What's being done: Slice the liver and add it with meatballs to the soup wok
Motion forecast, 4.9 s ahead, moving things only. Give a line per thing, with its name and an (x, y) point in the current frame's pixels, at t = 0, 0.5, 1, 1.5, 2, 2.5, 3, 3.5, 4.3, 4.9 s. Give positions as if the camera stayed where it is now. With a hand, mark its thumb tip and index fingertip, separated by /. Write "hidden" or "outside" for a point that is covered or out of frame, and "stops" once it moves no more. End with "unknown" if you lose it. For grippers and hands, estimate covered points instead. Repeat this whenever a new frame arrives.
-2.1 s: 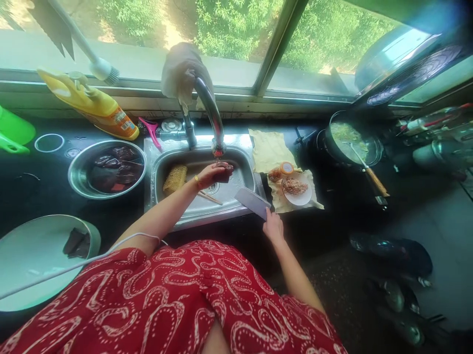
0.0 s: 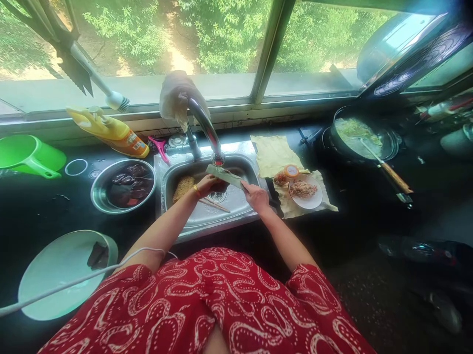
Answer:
steel cleaver: (225, 177) (225, 175) (219, 175) (251, 190) (232, 196) (231, 199) (216, 199) (182, 219) (31, 310) (46, 296)
dark red liver piece: hidden (212, 181) (207, 187) (229, 175) (186, 163) (198, 203) (191, 221) (140, 252) outside (7, 331)
right hand: (245, 189)/(241, 182) (240, 187)/(237, 182) (235, 188)/(232, 182) (263, 208)/(260, 202) (246, 211)/(243, 205) (245, 213)/(242, 207) (231, 209)/(227, 201) (196, 236)/(195, 222) (89, 295)/(85, 284) (95, 286)/(92, 274)

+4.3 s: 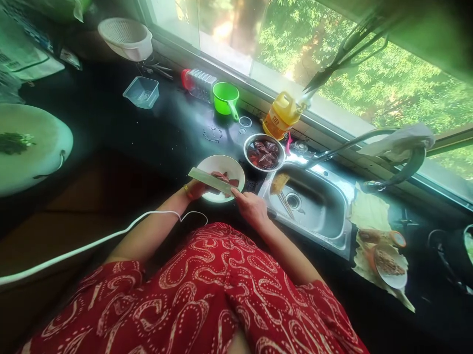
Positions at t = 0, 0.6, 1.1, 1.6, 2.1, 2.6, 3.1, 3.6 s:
steel cleaver: (210, 181) (214, 179) (208, 175) (216, 168) (221, 163) (219, 170) (218, 169) (212, 168)
dark red liver piece: (203, 187) (207, 183) (208, 182) (213, 182) (216, 182) (215, 180) stops
right hand: (239, 199)/(233, 190) (239, 196)/(234, 187) (234, 192)/(227, 183) (231, 185)/(226, 176) (234, 182)/(228, 180) (236, 191)/(230, 185) (234, 189)/(228, 183) (226, 185)/(224, 184)

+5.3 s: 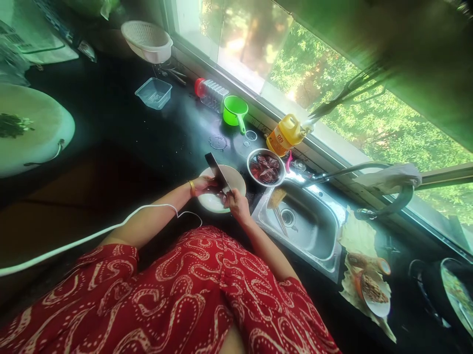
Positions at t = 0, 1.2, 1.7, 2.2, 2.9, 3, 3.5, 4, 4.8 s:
steel cleaver: (217, 172) (234, 168) (229, 174) (222, 171) (223, 176) (222, 176) (219, 173) (222, 173) (217, 174)
right hand: (228, 193)/(227, 198) (240, 192)/(237, 196) (236, 200)/(233, 202) (229, 195)/(228, 199) (230, 199)/(229, 202) (230, 199)/(229, 203) (225, 194)/(226, 199) (230, 195)/(231, 200) (225, 196)/(225, 200)

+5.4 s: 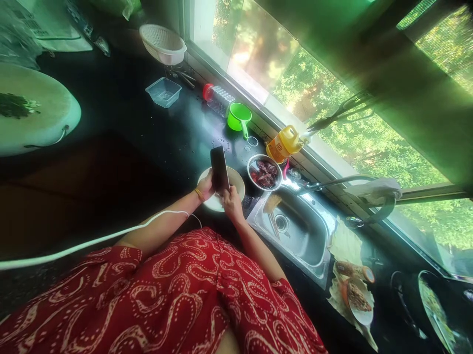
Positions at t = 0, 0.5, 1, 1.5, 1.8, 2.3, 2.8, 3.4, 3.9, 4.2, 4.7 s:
steel cleaver: (220, 169) (224, 170) (238, 197) (235, 207) (283, 229) (305, 251) (316, 254) (313, 254) (312, 251) (313, 245) (327, 258)
dark red liver piece: (214, 183) (222, 187) (230, 191) stops
dark red liver piece: hidden hidden hidden hidden hidden hidden (257, 172) (258, 173) (259, 167) (290, 194) (305, 189)
right hand: (224, 190)/(226, 193) (228, 187)/(228, 191) (243, 199)/(242, 200) (257, 220)/(254, 219) (286, 247)/(282, 247) (308, 276)/(302, 279) (321, 275)/(316, 277) (319, 276)/(314, 276) (319, 272)/(312, 272) (321, 266)/(312, 264) (331, 281)/(321, 280)

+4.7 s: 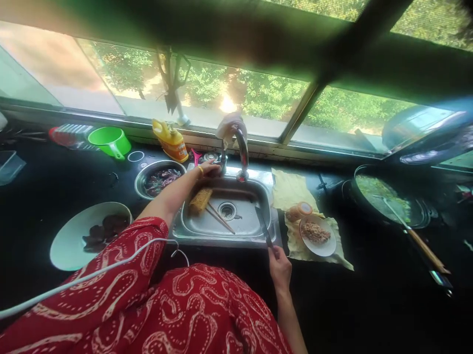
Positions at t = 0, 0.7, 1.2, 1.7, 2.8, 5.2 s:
steel cleaver: (263, 224) (265, 221) (261, 216) (256, 209) hidden (254, 213)
dark red liver piece: (215, 171) (246, 189) (241, 195) (238, 199) (238, 190) (246, 205)
left hand: (224, 168)/(222, 166) (247, 178)/(254, 183) (237, 184)/(244, 192) (236, 186)/(243, 194) (237, 191)/(234, 183) (245, 207)/(247, 204)
right hand: (270, 247)/(269, 249) (269, 242)/(268, 245) (263, 235)/(262, 237) (257, 230)/(257, 233) unknown

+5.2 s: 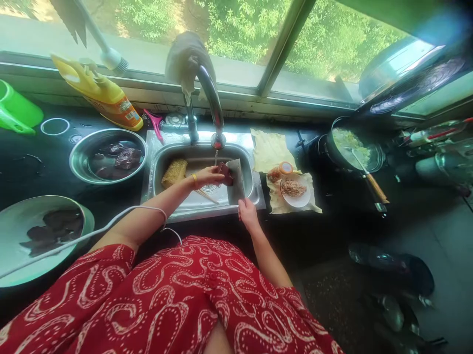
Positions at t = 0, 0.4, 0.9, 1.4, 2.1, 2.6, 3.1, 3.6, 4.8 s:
steel cleaver: (236, 181) (228, 185) (235, 179) (207, 186) (204, 181) (209, 178) (213, 176) (213, 174) (239, 175)
dark red liver piece: (225, 174) (216, 180) (211, 169) (214, 174) (213, 171) (213, 170) (214, 170) (214, 169) (222, 155)
left hand: (225, 177)/(226, 173) (212, 166)/(218, 173) (213, 176)/(216, 169) (214, 178)/(219, 172) (213, 173)/(214, 167) unknown
right hand: (237, 200)/(239, 206) (230, 202)/(233, 206) (244, 199)/(240, 197) (234, 194)/(226, 189) (231, 191)/(223, 185) (235, 190)/(227, 183) (238, 189)/(231, 182) (237, 187)/(230, 180) (247, 190)/(244, 185)

